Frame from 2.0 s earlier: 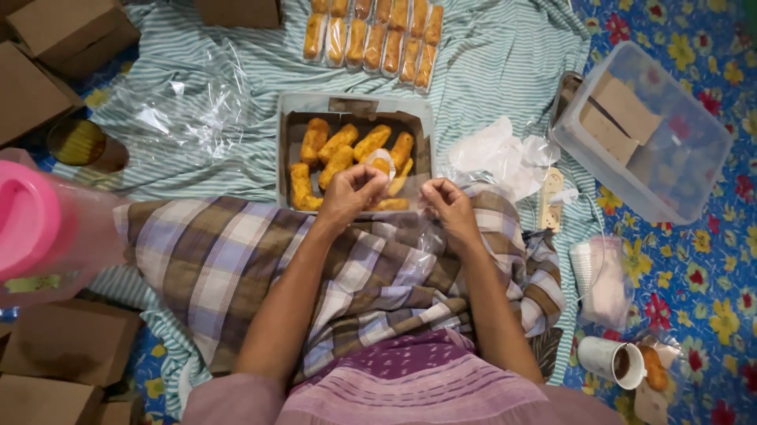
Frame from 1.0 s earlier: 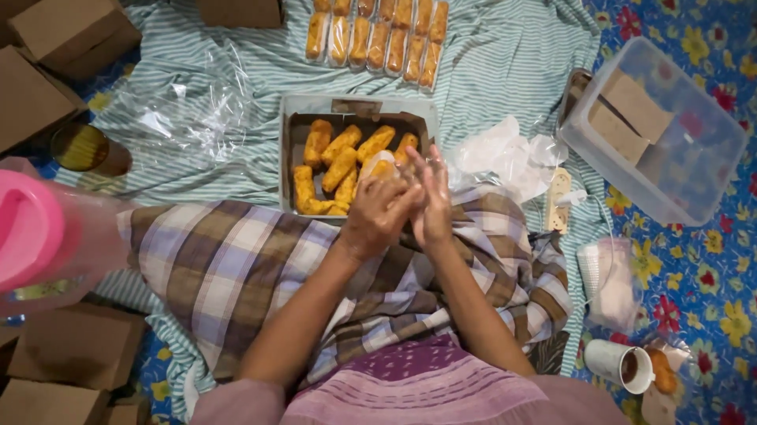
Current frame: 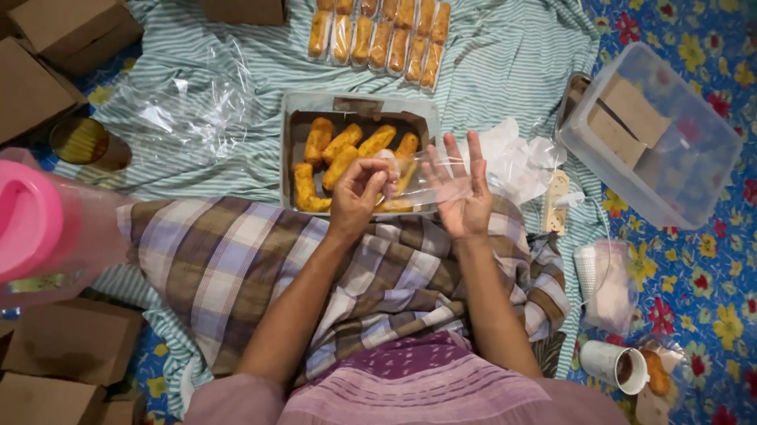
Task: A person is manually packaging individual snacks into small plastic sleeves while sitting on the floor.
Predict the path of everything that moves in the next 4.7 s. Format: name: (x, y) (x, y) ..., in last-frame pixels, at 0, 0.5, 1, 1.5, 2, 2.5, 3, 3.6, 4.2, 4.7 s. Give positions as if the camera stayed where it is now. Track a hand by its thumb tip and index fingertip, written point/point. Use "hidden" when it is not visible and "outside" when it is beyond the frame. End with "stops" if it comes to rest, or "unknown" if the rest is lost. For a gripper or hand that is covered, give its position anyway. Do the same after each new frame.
clear plastic sleeve: (435, 184) (431, 188) (431, 187) (429, 182) (417, 175) (419, 172) (417, 170) (414, 169) (414, 163) (414, 156)
left hand: (386, 172)/(386, 165) (394, 185)/(380, 175) (400, 186)/(391, 174) (400, 176)/(392, 166) (402, 179)/(379, 159) (399, 181)/(385, 159) (402, 191)/(383, 159) (399, 181)/(395, 174) (402, 183)/(396, 183) (402, 186)/(397, 186)
right hand: (486, 161)/(474, 133) (486, 168)/(474, 138) (481, 168)/(469, 140) (473, 166)/(460, 140) (447, 177)/(441, 154) (420, 183)/(428, 165) (419, 181)/(427, 169) (419, 179)/(427, 162) (395, 196)/(411, 175) (410, 191)/(413, 191)

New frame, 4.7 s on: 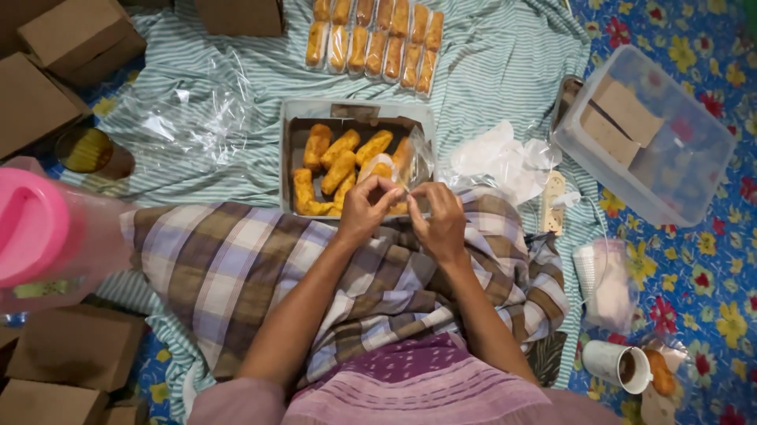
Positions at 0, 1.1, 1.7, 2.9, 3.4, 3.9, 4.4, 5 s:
clear plastic sleeve: (412, 163) (412, 160) (416, 176) (428, 194) (452, 190) (452, 187) (466, 193) (489, 205)
left hand: (401, 192)/(396, 192) (397, 196)/(408, 181) (399, 188)/(409, 171) (415, 209)/(423, 188) (388, 182)/(366, 155) (382, 199)/(359, 164) (374, 190)/(363, 168) (389, 196)/(375, 172)
right hand: (408, 197)/(412, 197) (412, 190)/(417, 192) (441, 186)/(430, 190) (457, 172)/(438, 162) (487, 164)/(469, 155) (488, 165)/(469, 155) (503, 174)/(482, 162) (533, 184)/(507, 169)

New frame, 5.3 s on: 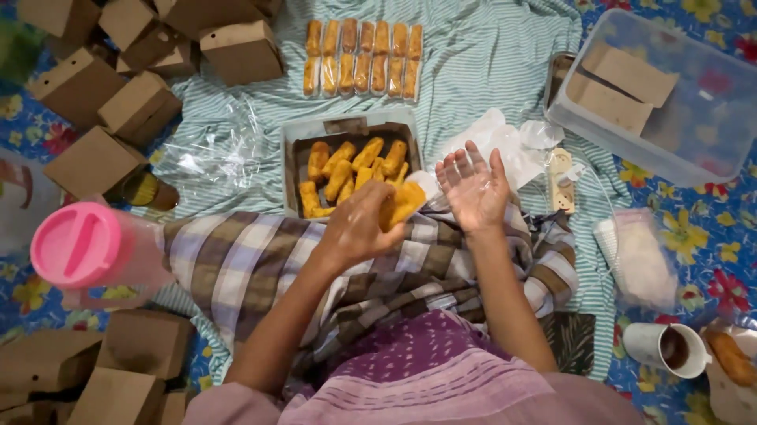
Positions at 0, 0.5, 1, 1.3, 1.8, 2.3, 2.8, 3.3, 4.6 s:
clear plastic sleeve: (466, 182) (451, 192) (434, 200) (427, 201) (420, 202) (410, 190) (402, 173) (393, 150) (376, 158)
golden fried snack on white paper liner: (403, 202) (414, 209) (421, 202) (419, 202) (419, 202) (411, 186) (403, 170) (395, 147) (377, 154)
left hand: (401, 231)/(392, 196) (410, 234)/(397, 207) (416, 227)/(404, 206) (417, 226)/(407, 201) (408, 236)/(401, 204) (402, 216)/(390, 191) (386, 202)/(374, 184) (381, 178)/(374, 157) (363, 181)/(363, 171)
right hand: (501, 150)/(473, 143) (478, 154)/(452, 146) (449, 171)/(427, 159) (429, 185)/(423, 170) (439, 174)/(430, 159) (413, 179)/(404, 158) (404, 172)/(391, 153) (388, 165)/(380, 152) (403, 130)/(375, 128)

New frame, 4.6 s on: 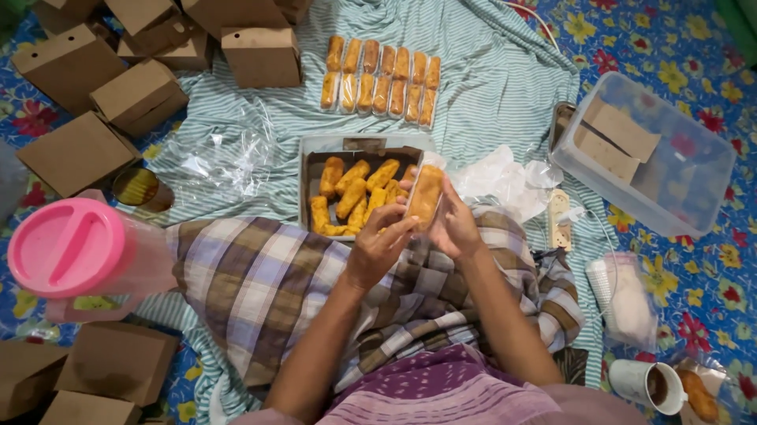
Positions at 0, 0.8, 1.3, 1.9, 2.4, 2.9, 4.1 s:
clear plastic sleeve: (422, 201) (416, 191) (423, 196) (420, 199) (418, 200) (422, 203) (443, 222)
golden fried snack on white paper liner: (423, 197) (416, 186) (424, 192) (421, 195) (419, 197) (424, 198) (443, 209)
left hand: (412, 225)/(418, 216) (407, 214)/(404, 212) (410, 218)/(411, 215) (402, 217)/(408, 220) (404, 217)/(405, 218) (408, 217)/(410, 214) (402, 218)/(401, 218)
right hand: (449, 175)/(414, 168) (437, 177)/(404, 173) (445, 180)/(413, 176) (433, 188)/(412, 179) (429, 190)/(404, 191) (434, 191)/(414, 188) (448, 195)/(428, 200)

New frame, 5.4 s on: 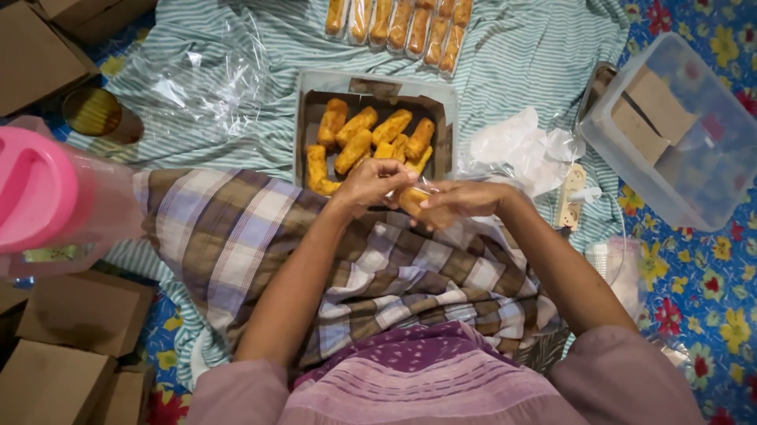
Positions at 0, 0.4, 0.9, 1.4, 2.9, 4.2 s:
clear plastic sleeve: (428, 209) (428, 209) (426, 213) (425, 214) (427, 210) (421, 191)
golden fried snack on white paper liner: (423, 207) (421, 207) (419, 211) (417, 212) (420, 208) (417, 189)
left hand: (413, 177)/(409, 182) (406, 176)/(400, 185) (404, 180)/(396, 186) (398, 177)/(389, 183) (401, 184)/(388, 186) (383, 175)/(393, 159)
right hand: (423, 203)/(411, 200) (438, 199)/(432, 194) (440, 202)/(442, 205) (438, 206)/(441, 208) (444, 202)/(450, 200) (448, 192)/(433, 182)

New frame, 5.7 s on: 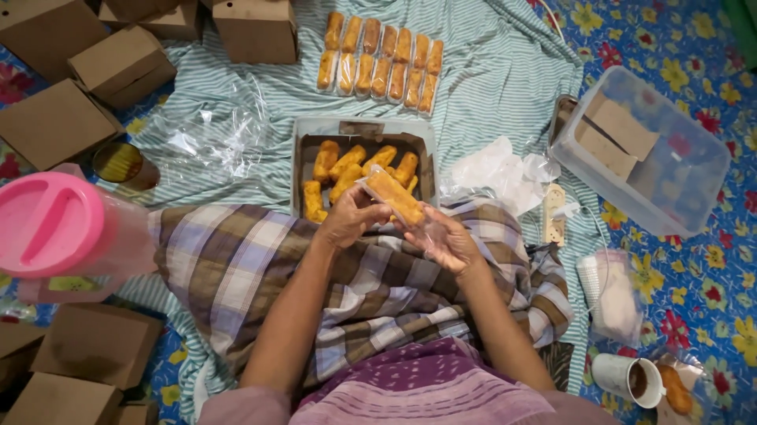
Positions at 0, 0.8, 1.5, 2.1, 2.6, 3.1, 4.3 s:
clear plastic sleeve: (405, 207) (402, 211) (413, 217) (412, 224) stops
golden fried snack on white paper liner: (394, 196) (396, 203) (410, 210) (410, 219) stops
left hand: (389, 213)/(382, 197) (394, 218)/(389, 207) (402, 217)/(405, 187) (398, 212)/(399, 186) (396, 210)/(396, 184) (394, 209)/(392, 188) (396, 211)/(399, 192)
right hand: (427, 209)/(416, 201) (440, 188)/(421, 178) (398, 210)/(395, 179) (397, 234)/(398, 189) (395, 235)/(395, 195) stops

